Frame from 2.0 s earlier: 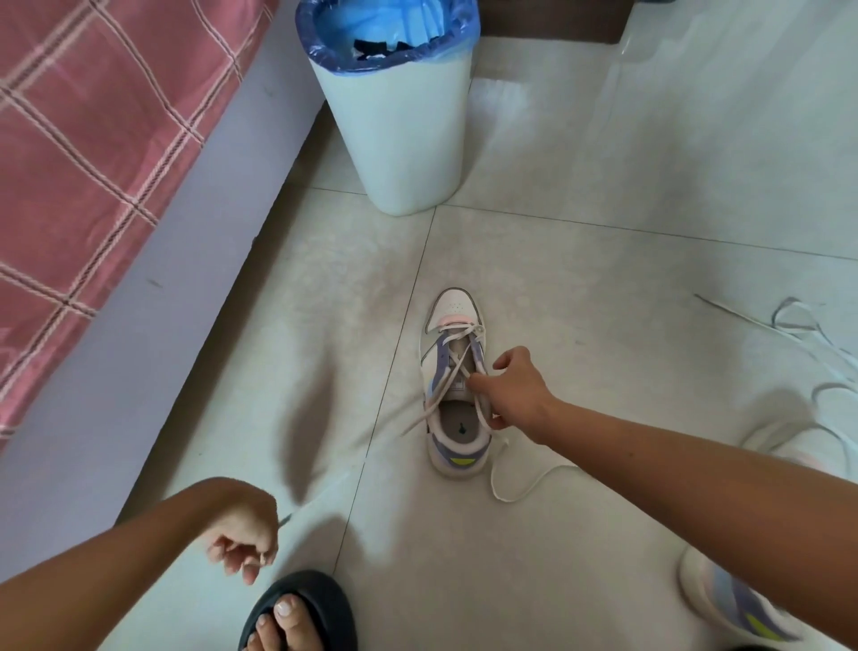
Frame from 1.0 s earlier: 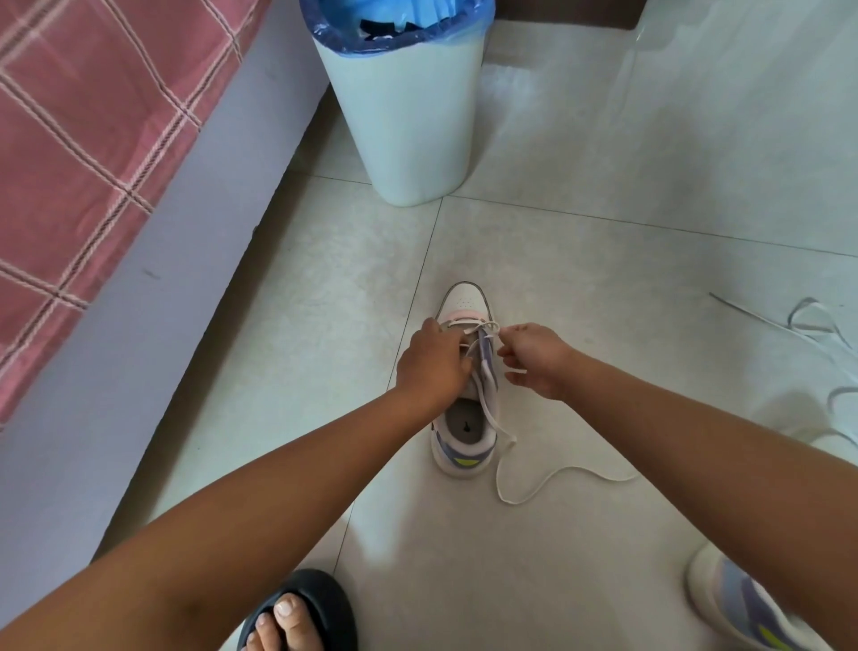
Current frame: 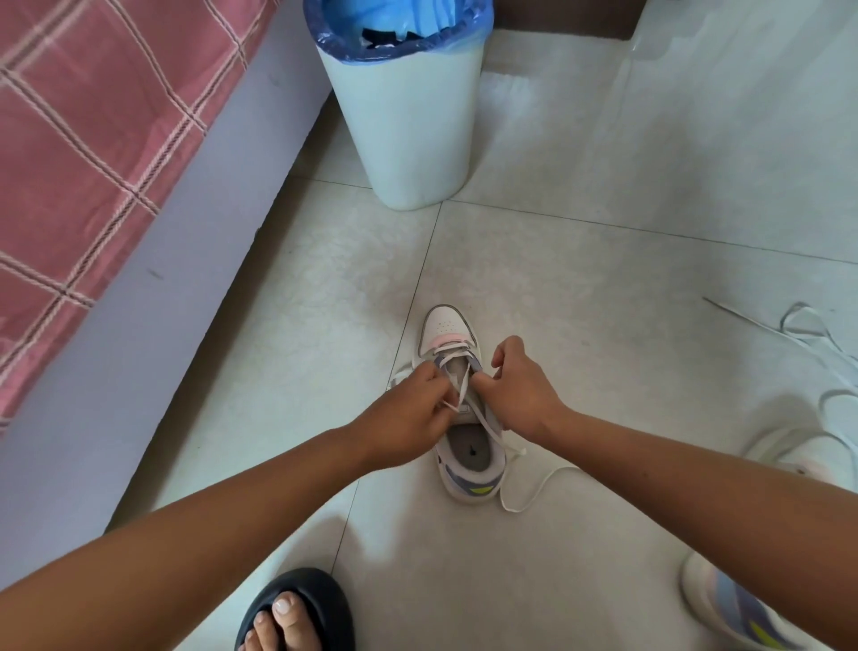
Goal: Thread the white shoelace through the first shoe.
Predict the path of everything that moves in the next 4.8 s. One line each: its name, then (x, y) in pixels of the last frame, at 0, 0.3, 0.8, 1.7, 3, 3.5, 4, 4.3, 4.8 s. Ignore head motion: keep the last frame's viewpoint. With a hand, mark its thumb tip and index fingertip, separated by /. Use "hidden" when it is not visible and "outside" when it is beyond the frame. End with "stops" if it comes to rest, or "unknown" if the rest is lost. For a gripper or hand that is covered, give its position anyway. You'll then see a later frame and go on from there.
white sneaker with purple and pink panels: (460, 403) (457, 408) (458, 410) (458, 410) (460, 420) (450, 425) (450, 425) (450, 425) (452, 414)
white shoelace: (461, 376) (446, 379) (457, 377) (459, 369) (425, 376) (446, 313) (420, 346) (440, 377) (439, 364)
left hand: (453, 402)/(453, 405) (408, 393)/(402, 401) (414, 395)/(405, 389) (449, 379)/(436, 380) (376, 304)/(377, 335) (285, 231)/(302, 265) (315, 371)/(327, 380) (398, 398)/(403, 402) (430, 372)/(425, 369)
right hand: (472, 365)/(493, 363) (468, 432)/(492, 420) (558, 438)/(580, 451) (465, 368)/(486, 386) (459, 367)/(467, 352) (441, 227)/(429, 244) (375, 272)/(380, 272) (457, 336)/(456, 334) (448, 378)/(445, 382)

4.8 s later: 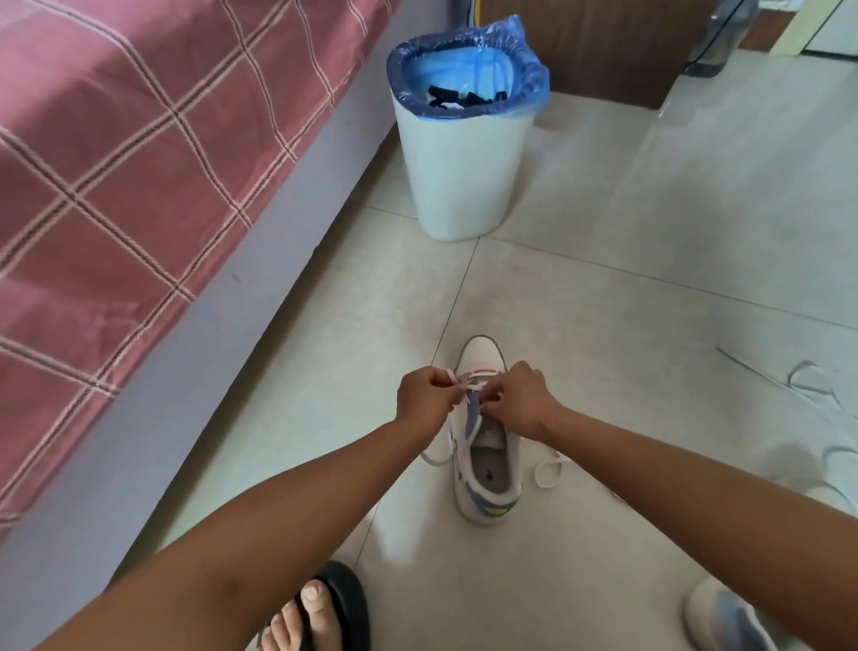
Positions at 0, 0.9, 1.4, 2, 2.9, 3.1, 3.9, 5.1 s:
white sneaker with purple and pink panels: (484, 430) (485, 432) (487, 435) (483, 420) (481, 419) (482, 419) (486, 423) (448, 407)
white shoelace: (472, 384) (473, 385) (472, 388) (489, 424) (483, 421) (490, 428) (489, 407) (468, 379)
left hand: (463, 390)/(460, 387) (466, 393)/(466, 400) (476, 409)/(464, 396) (463, 437)/(446, 446) (465, 437)/(451, 444) (463, 438)/(448, 444) (464, 440)/(450, 448) (427, 423)/(413, 439)
right hand: (478, 397)/(474, 401) (479, 400)/(476, 399) (482, 400)/(478, 405) outside/(663, 614) (503, 457)/(499, 452) (528, 500)/(529, 497) (518, 408)/(519, 403) (747, 367)/(736, 377)

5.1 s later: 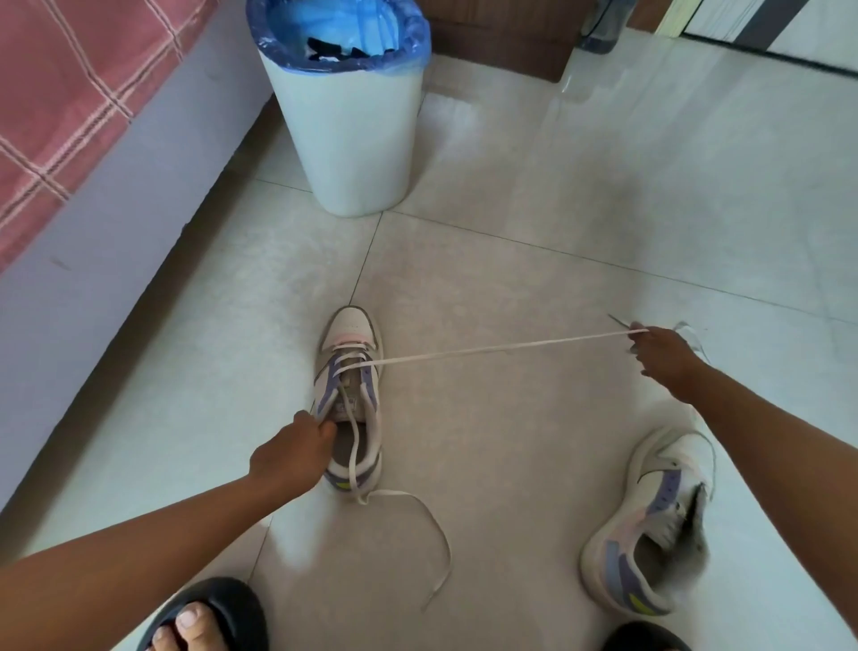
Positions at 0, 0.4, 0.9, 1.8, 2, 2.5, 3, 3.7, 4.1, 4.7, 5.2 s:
white sneaker with purple and pink panels: (349, 395) (339, 395) (340, 398) (338, 400) (339, 399) (368, 387) (372, 388) (379, 391) (378, 391) (378, 392) (372, 387)
white shoelace: (375, 362) (358, 362) (353, 364) (346, 363) (349, 359) (370, 372) (381, 356) (394, 351) (395, 353) (392, 353) (378, 361)
left hand: (326, 414)/(312, 432) (328, 392)/(299, 387) (335, 372)/(341, 373) (338, 364)/(342, 364) (336, 367)/(337, 373) (294, 461)/(297, 477) (307, 403)/(303, 402) (375, 360)/(365, 365) (374, 360)/(364, 359) (369, 358)/(365, 361) (364, 423)/(360, 430)
right hand: (631, 331)/(622, 341) (559, 390)/(564, 399) (386, 365)/(382, 348) (353, 366)/(354, 353) (346, 373)/(368, 347) (383, 380)/(408, 363) (400, 347)/(404, 368) (409, 341)/(405, 343) (408, 351)/(409, 354) (421, 363)/(429, 368) (391, 388)/(411, 380)

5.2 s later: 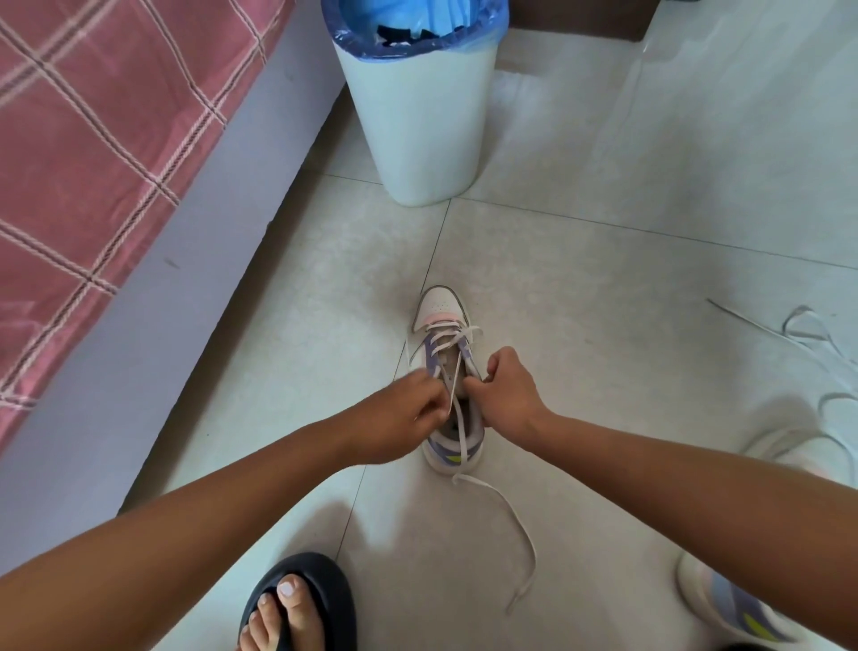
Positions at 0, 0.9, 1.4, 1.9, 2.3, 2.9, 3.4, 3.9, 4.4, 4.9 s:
white sneaker with purple and pink panels: (448, 377) (447, 381) (425, 366) (443, 378) stops
white shoelace: (456, 352) (445, 367) (428, 342) (400, 337) (395, 348) (406, 345) (413, 342) (416, 337) (429, 340) (424, 341)
left hand: (444, 414)/(440, 421) (392, 459)/(388, 471) (413, 351)/(403, 367) (299, 320)/(297, 340) (278, 347)/(281, 358) (242, 340)/(246, 336) (236, 354)/(239, 361) (363, 316)/(378, 334) (426, 336)/(415, 361) (408, 312)/(419, 352)
right hand: (467, 379)/(488, 371) (476, 387)/(473, 402) (471, 303)/(446, 308) (439, 358)/(434, 350) (445, 351)/(437, 340) (434, 364)/(425, 351) (436, 349)/(445, 344) (427, 327)/(423, 323) (445, 328)/(453, 328) (433, 344)/(439, 331)

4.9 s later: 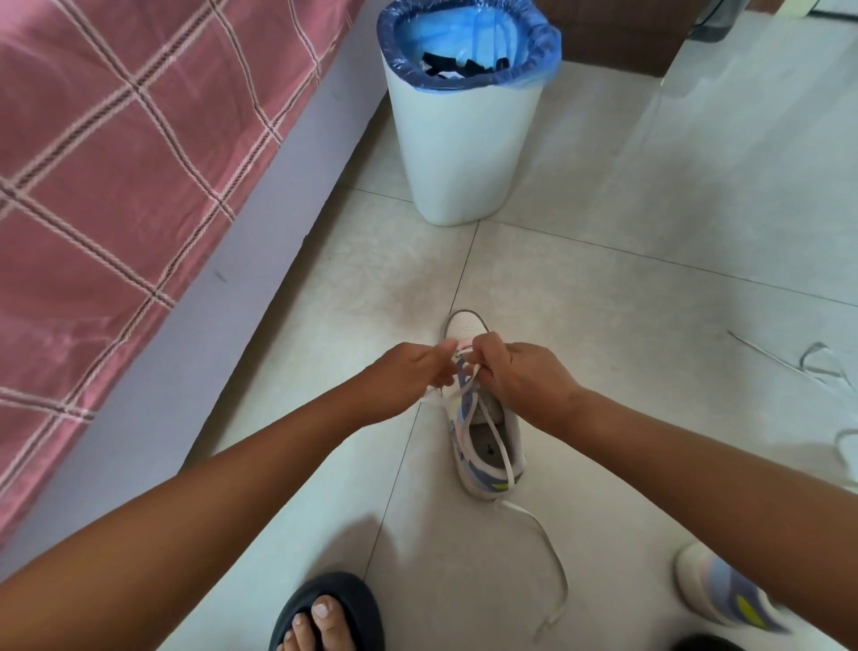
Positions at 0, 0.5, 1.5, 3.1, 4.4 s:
white shoelace: (466, 365) (475, 373) (478, 368) (503, 391) hidden
left hand: (457, 338)/(462, 376) (489, 368)/(486, 385) (477, 339)/(471, 366) unknown
right hand: (473, 368)/(479, 356) (487, 364)/(496, 356) (465, 334)/(473, 360) (477, 379)/(476, 385) unknown

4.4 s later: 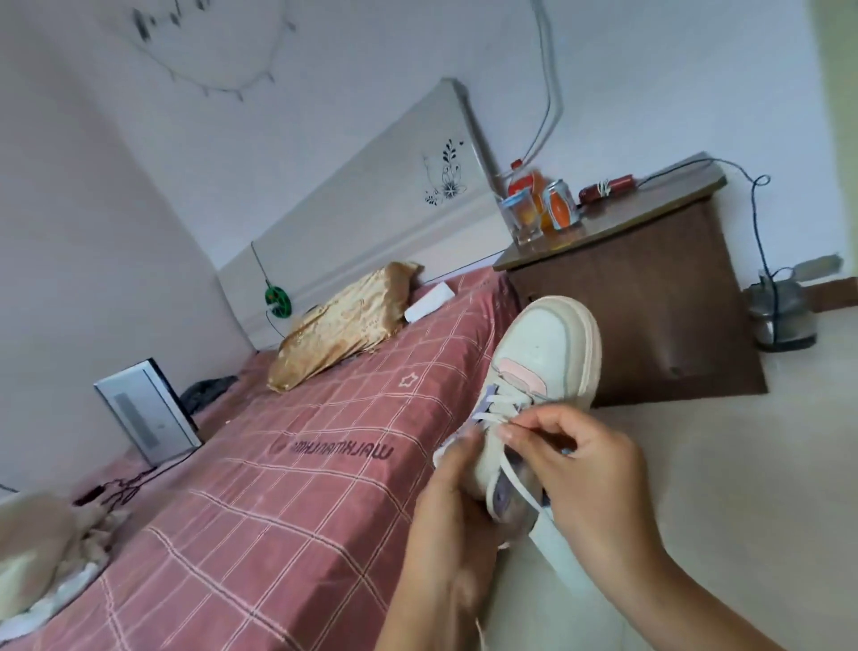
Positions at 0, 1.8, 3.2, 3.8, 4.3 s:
white sneaker with purple and pink panels: (523, 403) (531, 406) outside outside outside
white shoelace: (501, 413) (556, 422) (662, 636) (690, 634) outside
left hand: (493, 438)/(521, 428) (451, 408)/(476, 420) (589, 466)/(638, 588) (612, 476)/(650, 585) (654, 502)/(660, 583)
right hand: (501, 433)/(511, 437) (567, 433)/(561, 414) (675, 630)/(664, 595) (761, 534)/(771, 562) (718, 498)/(709, 518)

